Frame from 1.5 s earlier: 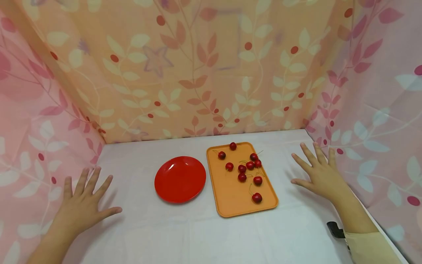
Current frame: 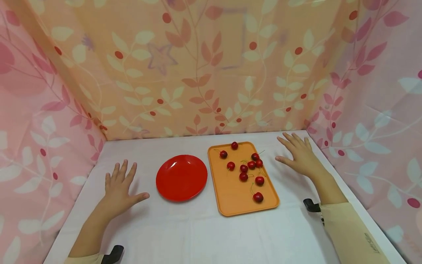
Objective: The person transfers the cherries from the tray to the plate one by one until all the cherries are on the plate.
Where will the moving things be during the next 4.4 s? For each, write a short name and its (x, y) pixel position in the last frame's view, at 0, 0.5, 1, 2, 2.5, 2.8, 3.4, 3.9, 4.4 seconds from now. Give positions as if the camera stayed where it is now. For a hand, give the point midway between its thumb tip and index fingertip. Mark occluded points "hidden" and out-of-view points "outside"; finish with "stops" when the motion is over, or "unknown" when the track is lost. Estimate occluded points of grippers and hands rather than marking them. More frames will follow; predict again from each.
red cherry: (255, 157) (255, 157) (255, 157) (255, 157) (255, 157) (255, 157) (250, 152) (239, 149) (223, 150)
left hand: (140, 180) (148, 178) (151, 182) (159, 190) stops
right hand: (277, 149) (271, 145) (266, 143) (264, 151) (263, 152) (262, 152) (258, 146) (247, 142) (232, 142)

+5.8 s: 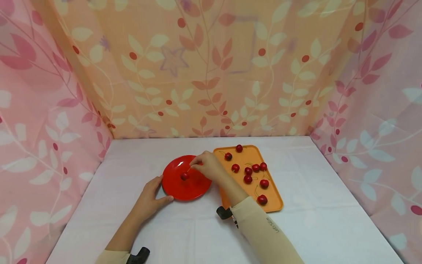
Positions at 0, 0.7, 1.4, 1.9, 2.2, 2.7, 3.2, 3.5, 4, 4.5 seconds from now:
red cherry: (185, 176) (177, 185) stops
right hand: (190, 167) (180, 174) (182, 176) (193, 171) (206, 170) (230, 174) (249, 178) (253, 178) (256, 182) (256, 187)

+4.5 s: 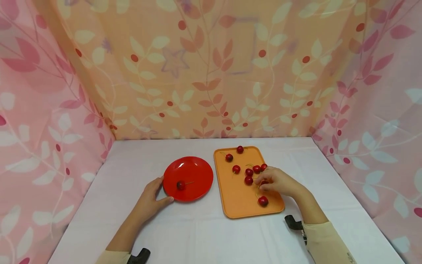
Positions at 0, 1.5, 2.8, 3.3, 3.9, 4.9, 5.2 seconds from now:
red cherry: (263, 201) (247, 192) (230, 174) (217, 169) (196, 162) (177, 174) (176, 179)
right hand: (257, 188) (256, 184) (242, 170) (230, 165) (207, 159) (186, 169) (184, 172)

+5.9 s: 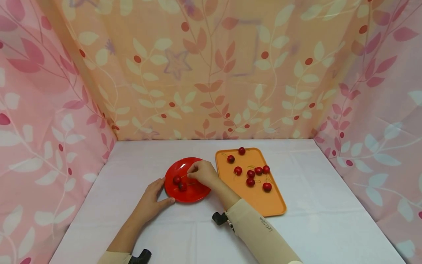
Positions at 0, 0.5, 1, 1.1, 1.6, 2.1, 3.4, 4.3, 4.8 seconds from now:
right hand: (186, 175) (187, 177) (190, 174) (191, 174) (199, 174) (213, 174) (235, 173) (233, 175) (237, 173)

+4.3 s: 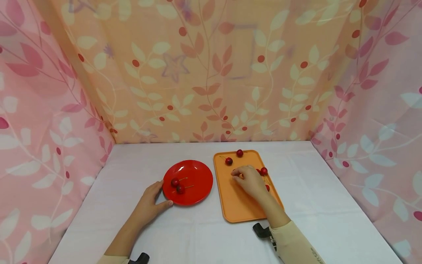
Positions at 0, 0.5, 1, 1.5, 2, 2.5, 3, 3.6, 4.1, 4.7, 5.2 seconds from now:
red cherry: (236, 173) (236, 172) (235, 175) (233, 175) (220, 174) (207, 177) (194, 184) (190, 190) stops
right hand: (231, 177) (235, 175) (236, 172) (234, 171) (222, 169) (206, 173) (192, 179) (186, 185) (189, 186) (197, 180) (200, 181)

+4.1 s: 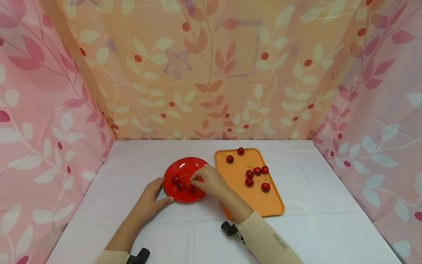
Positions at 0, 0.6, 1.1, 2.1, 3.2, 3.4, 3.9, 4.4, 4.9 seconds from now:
right hand: (190, 183) (198, 178) (201, 179) (208, 175) (250, 170) (255, 169) (264, 170) (267, 177) (268, 181)

